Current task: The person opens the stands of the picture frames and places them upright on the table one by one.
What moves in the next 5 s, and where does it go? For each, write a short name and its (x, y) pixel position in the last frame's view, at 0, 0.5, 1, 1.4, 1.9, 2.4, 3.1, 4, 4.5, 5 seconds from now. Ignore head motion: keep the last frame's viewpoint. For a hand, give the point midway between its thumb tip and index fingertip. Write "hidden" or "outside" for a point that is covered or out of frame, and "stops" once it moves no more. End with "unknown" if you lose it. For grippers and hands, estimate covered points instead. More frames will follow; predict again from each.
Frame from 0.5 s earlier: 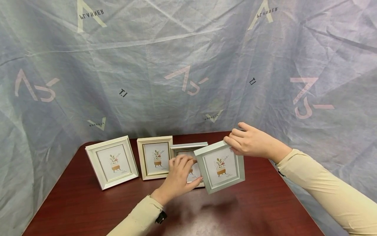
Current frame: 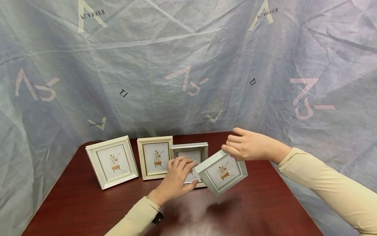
left hand: (198, 174) (193, 170) (196, 173) (202, 179) (207, 179) (207, 178) (201, 179) (193, 176) stops
right hand: (228, 148) (229, 152) (232, 153) (233, 155) (235, 153) (236, 151) stops

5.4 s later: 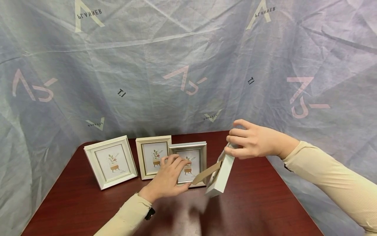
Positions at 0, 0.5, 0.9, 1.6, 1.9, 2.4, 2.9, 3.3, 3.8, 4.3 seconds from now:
pale green picture frame: (221, 170) (226, 163) (232, 155) (238, 153) (238, 154) (234, 154) (233, 154) (232, 157) (228, 168) (226, 176)
left hand: (191, 174) (190, 175) (191, 175) (195, 173) (200, 168) (210, 151) (215, 150) (214, 153) (211, 163) (210, 171)
right hand: (231, 146) (238, 141) (244, 138) (250, 135) (249, 135) (246, 135) (245, 135) (244, 138) (239, 149) (236, 159)

